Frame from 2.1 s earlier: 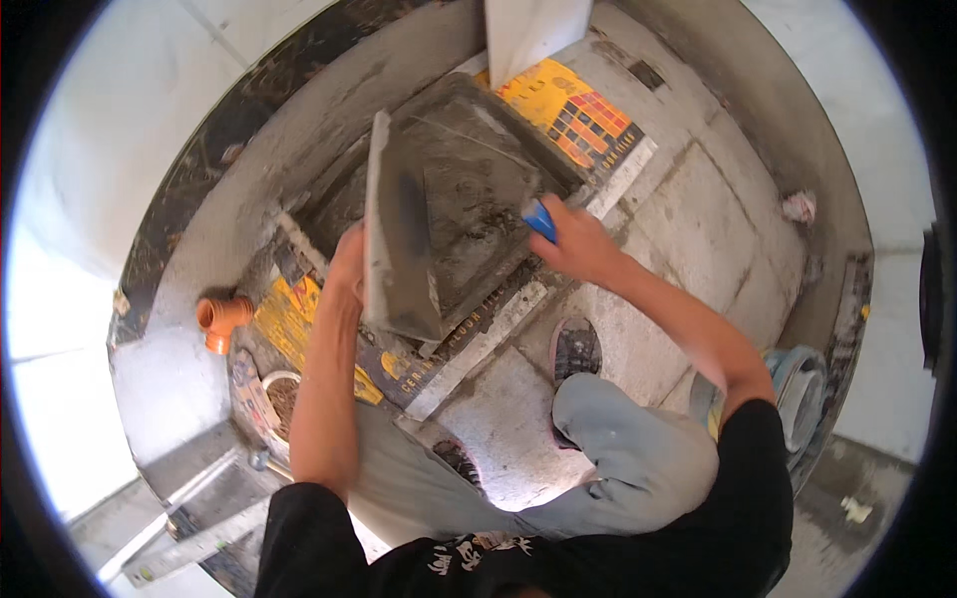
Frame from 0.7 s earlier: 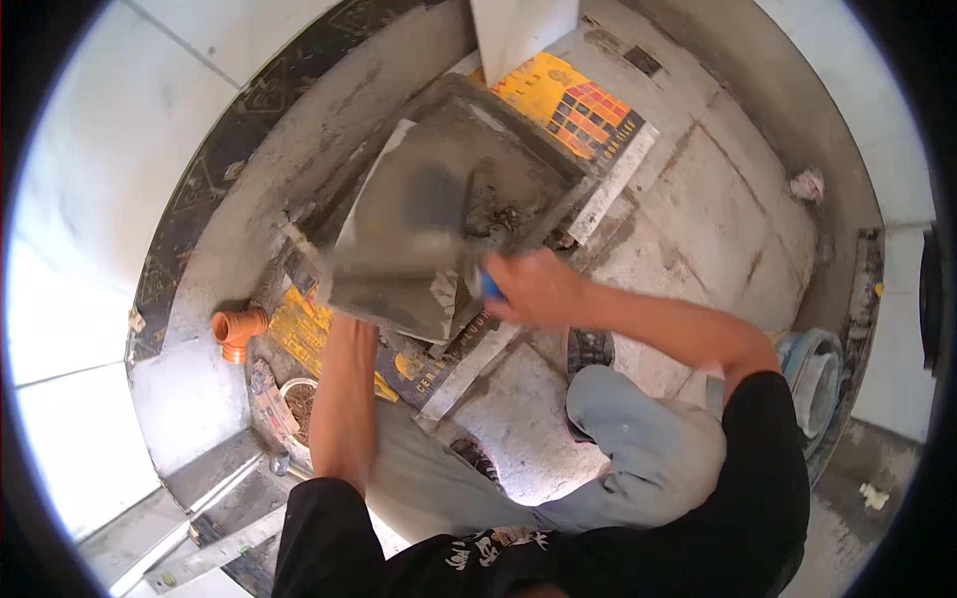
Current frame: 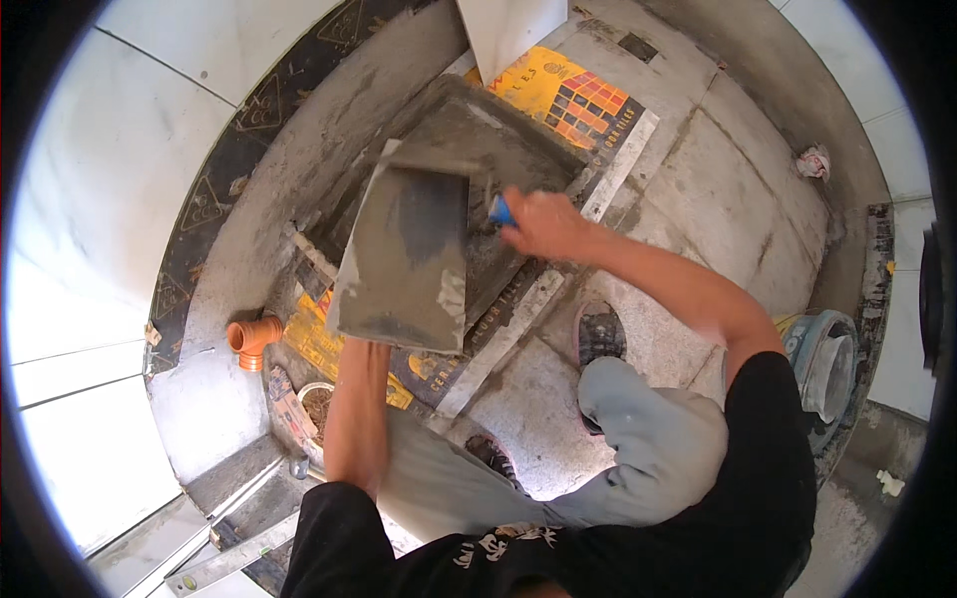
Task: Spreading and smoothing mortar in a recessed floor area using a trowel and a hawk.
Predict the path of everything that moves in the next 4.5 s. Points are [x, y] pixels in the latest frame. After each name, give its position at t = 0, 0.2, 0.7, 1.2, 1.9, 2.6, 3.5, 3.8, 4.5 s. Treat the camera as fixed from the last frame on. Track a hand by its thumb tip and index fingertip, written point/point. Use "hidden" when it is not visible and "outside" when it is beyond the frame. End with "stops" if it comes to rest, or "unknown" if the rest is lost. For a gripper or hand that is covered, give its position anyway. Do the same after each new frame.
rectangular plastering hawk: [404, 251] [401, 241] [369, 248] [393, 258] [395, 262] [298, 239] [411, 268] [441, 278] [274, 247]
blue-handled trowel: [481, 191] [514, 181] [503, 220] [482, 186] [494, 210] [490, 238] [556, 207] [525, 161] [518, 151]
left hand: [396, 249]/[389, 240] [392, 257]/[382, 246] [401, 230]/[384, 223] [393, 267]/[369, 255] [402, 254]/[367, 245] [351, 239]/[320, 221] [388, 256]/[391, 249] [418, 262]/[413, 254] [314, 246]/[310, 222]
right hand: [508, 229]/[520, 203] [528, 211]/[543, 190] [527, 271]/[538, 246] [504, 231]/[518, 210] [503, 246]/[517, 240] [498, 294]/[520, 275] [594, 236]/[587, 210] [552, 191]/[550, 169] [526, 168]/[542, 158]

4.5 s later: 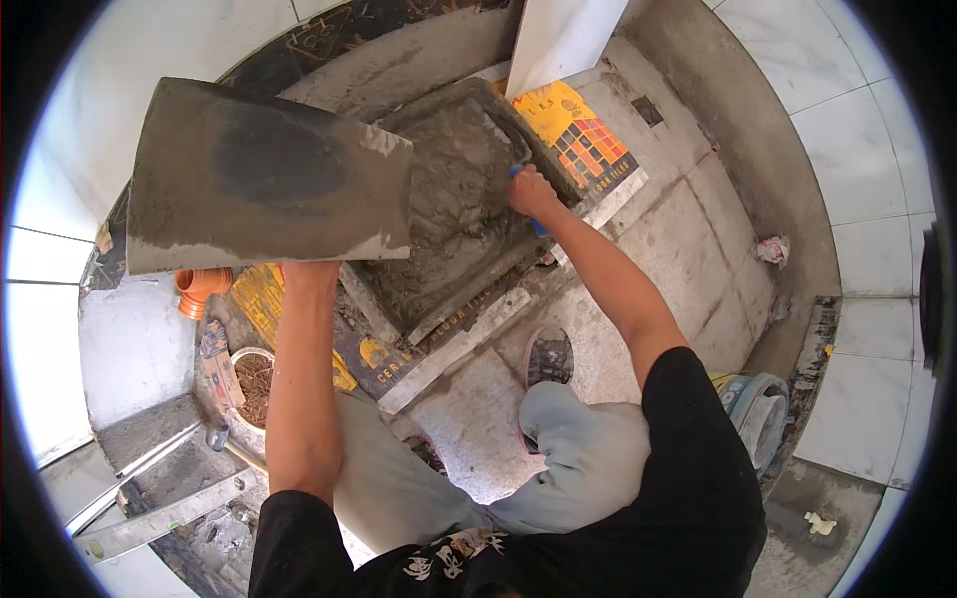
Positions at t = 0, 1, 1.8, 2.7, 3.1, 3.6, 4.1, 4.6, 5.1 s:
rectangular plastering hawk: [269, 182] [278, 169] [290, 178] [363, 136] [418, 132] [408, 135] [377, 142] [278, 204] [282, 196]
blue-handled trowel: [511, 167] [508, 159] [477, 172] [507, 186] [499, 224] [560, 198] [566, 200] [487, 258] [487, 206]
left hand: [314, 194]/[315, 168] [267, 189]/[292, 160] [281, 185]/[305, 166] [398, 171]/[377, 172] [437, 179]/[397, 173] [428, 177]/[386, 167] [395, 175]/[364, 163] [328, 211]/[310, 188] [329, 205]/[310, 188]
right hand: [514, 185]/[531, 180] [508, 180]/[528, 179] [478, 189]/[495, 204] [506, 233]/[514, 233] [488, 274]/[496, 269] [581, 229]/[591, 216] [600, 242]/[609, 228] [497, 331]/[523, 315] [479, 231]/[497, 235]

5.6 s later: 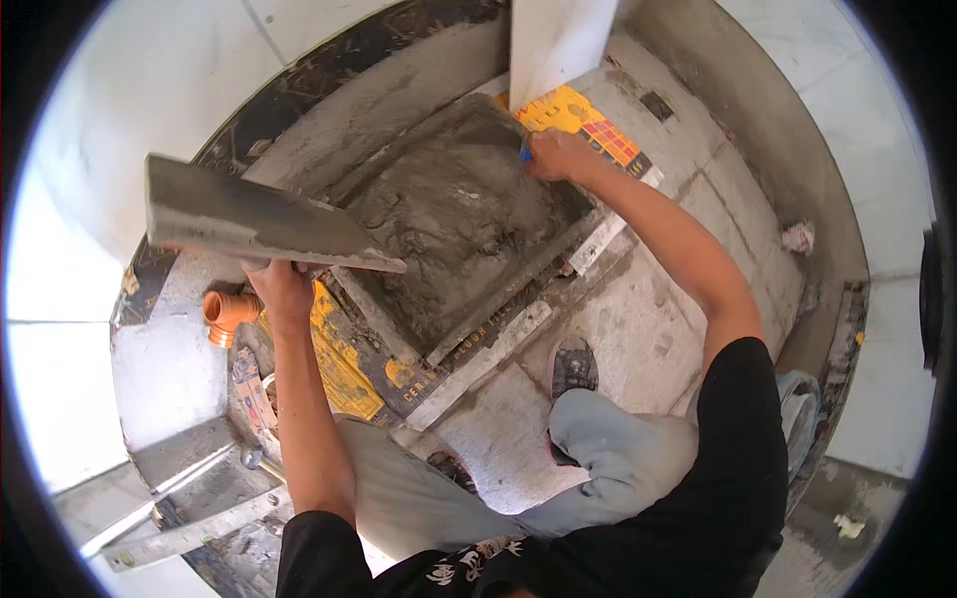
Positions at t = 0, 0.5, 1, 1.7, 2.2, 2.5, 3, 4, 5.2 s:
rectangular plastering hawk: [262, 220] [228, 228] [208, 273] [228, 256] [231, 249] [240, 241] [217, 256] [195, 286] [197, 282]
blue-handled trowel: [520, 152] [480, 98] [405, 172] [524, 149] [490, 201] [531, 168] [506, 170] [492, 163] [443, 148]
left hand: [292, 231]/[289, 229] [223, 241]/[251, 254] [178, 271]/[213, 289] [194, 256]/[221, 274] [199, 254]/[231, 275] [211, 242]/[237, 266] [183, 265]/[213, 287] [154, 294]/[185, 309] [166, 291]/[194, 302]
right hand: [528, 161]/[538, 152] [478, 113]/[473, 107] [421, 182]/[424, 179] [525, 155]/[548, 159] [505, 215]/[515, 195] [533, 179]/[551, 170] [506, 189]/[520, 189] [485, 170]/[499, 184] [454, 157]/[455, 138]

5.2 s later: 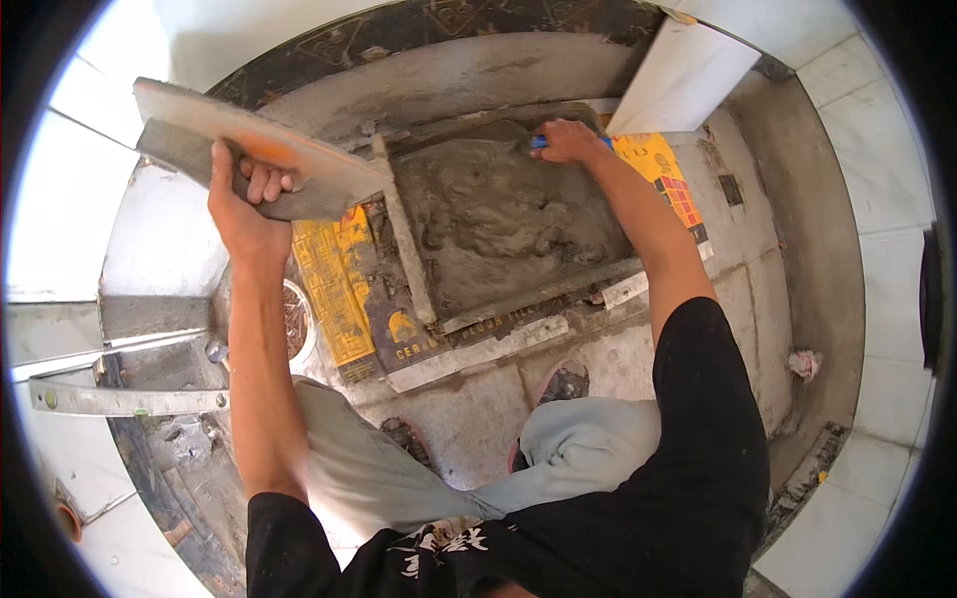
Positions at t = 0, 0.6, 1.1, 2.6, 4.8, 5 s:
rectangular plastering hawk: [257, 149] [190, 186] [230, 183] [261, 208] [291, 230] [294, 227]
blue-handled trowel: [526, 141] [560, 160] [513, 182] [543, 211] [533, 206] [527, 205]
left hand: [220, 144]/[244, 168] [137, 188]/[167, 216] [184, 184]/[213, 218] [202, 182]/[224, 214] [228, 193]/[245, 230] [232, 189]/[248, 226]
right hand: [533, 153]/[540, 136] [564, 173]/[578, 161] [521, 196]/[537, 180] [540, 224]/[556, 220] [530, 220]/[556, 219] [524, 215]/[551, 211]

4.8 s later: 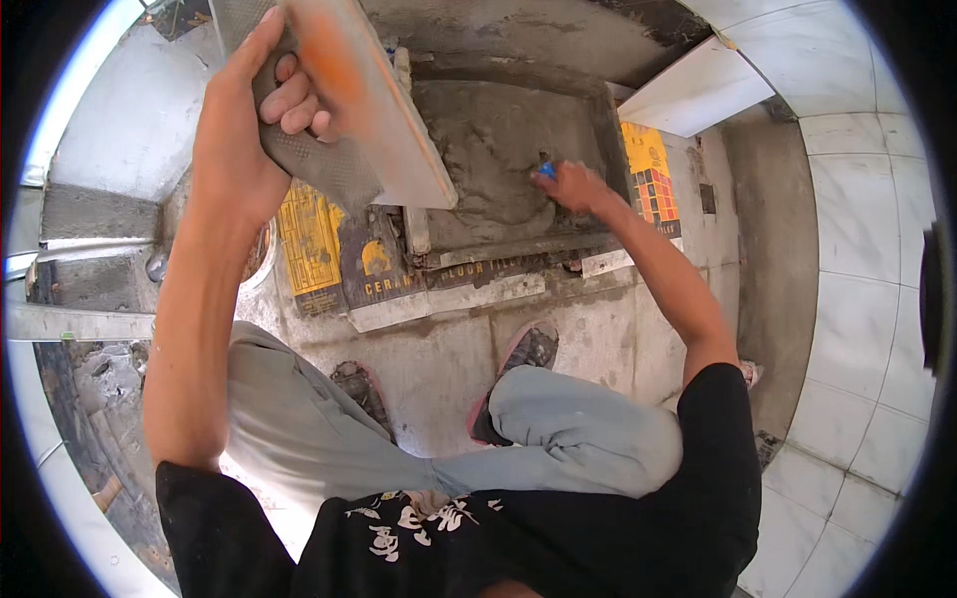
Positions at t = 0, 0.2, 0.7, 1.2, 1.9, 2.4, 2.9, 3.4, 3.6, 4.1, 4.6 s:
rectangular plastering hawk: [341, 90] [343, 89] [318, 85] [340, 98] [330, 100] [326, 89] [338, 88] [349, 90] [358, 99] [362, 101] [336, 106]
blue-handled trowel: [541, 164] [535, 162] [540, 168] [543, 164] [537, 172] [534, 182] [514, 199] [517, 217] [558, 195] [562, 196] [539, 184]
left hand: [281, 23]/[280, 75] [286, 22]/[287, 71] [274, 35]/[273, 82] [297, 49]/[297, 95] [280, 58]/[282, 102] [276, 50]/[281, 91] [284, 43]/[293, 85] [295, 46]/[299, 86] [303, 53]/[307, 94] [312, 51]/[311, 96] [303, 60]/[297, 103]
right hand: [536, 177]/[558, 183] [532, 170]/[556, 174] [537, 177]/[557, 181] [543, 183]/[565, 182] [537, 190]/[558, 191] [542, 203]/[561, 199] [522, 216]/[545, 208] [528, 238]/[547, 225] [564, 218]/[582, 206] [550, 235]/[560, 239] [518, 157]/[501, 169]

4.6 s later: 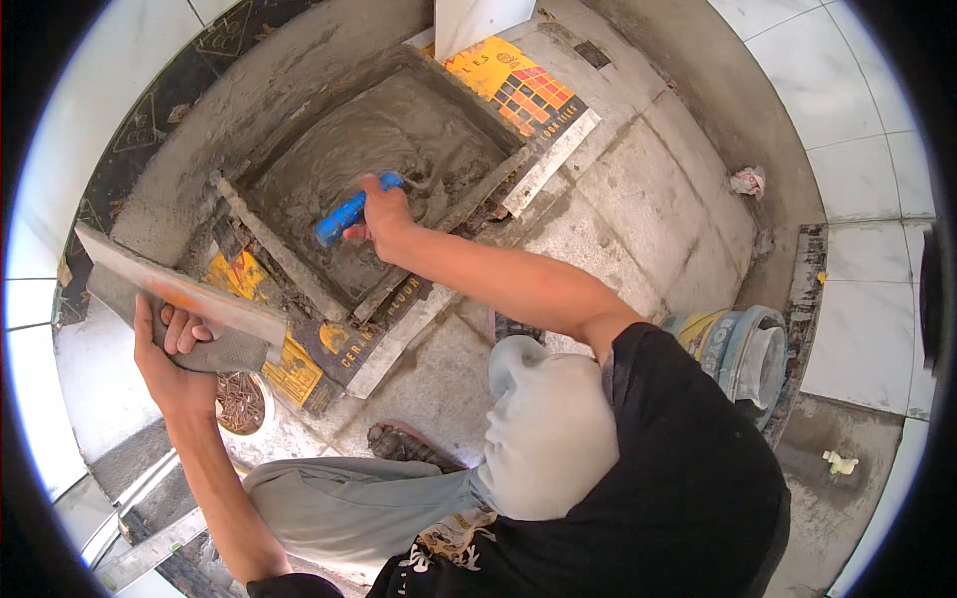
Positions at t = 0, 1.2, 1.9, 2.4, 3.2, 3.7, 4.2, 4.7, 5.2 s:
rectangular plastering hawk: [182, 299] [184, 292] [180, 288] [170, 307] [192, 277] [196, 273] [200, 269] [209, 272] [215, 269]
blue-handled trowel: [401, 179] [416, 186] [405, 165] [428, 192] [455, 179] [438, 171] [445, 169] [468, 128] [417, 194]
left hand: [141, 295]/[161, 323] [139, 291]/[161, 315] [138, 289]/[159, 314] [132, 310]/[153, 325] [147, 282]/[167, 305] [144, 272]/[163, 294] [151, 265]/[168, 284] [148, 265]/[170, 279] [154, 259]/[172, 279]
right hand: [362, 177]/[364, 194] [389, 184]/[383, 194] [387, 165]/[384, 181] [396, 191]/[393, 202] [478, 217]/[488, 209] [468, 161]/[449, 147] [468, 156]/[440, 154] [496, 118]/[471, 107] [438, 184]/[412, 179]

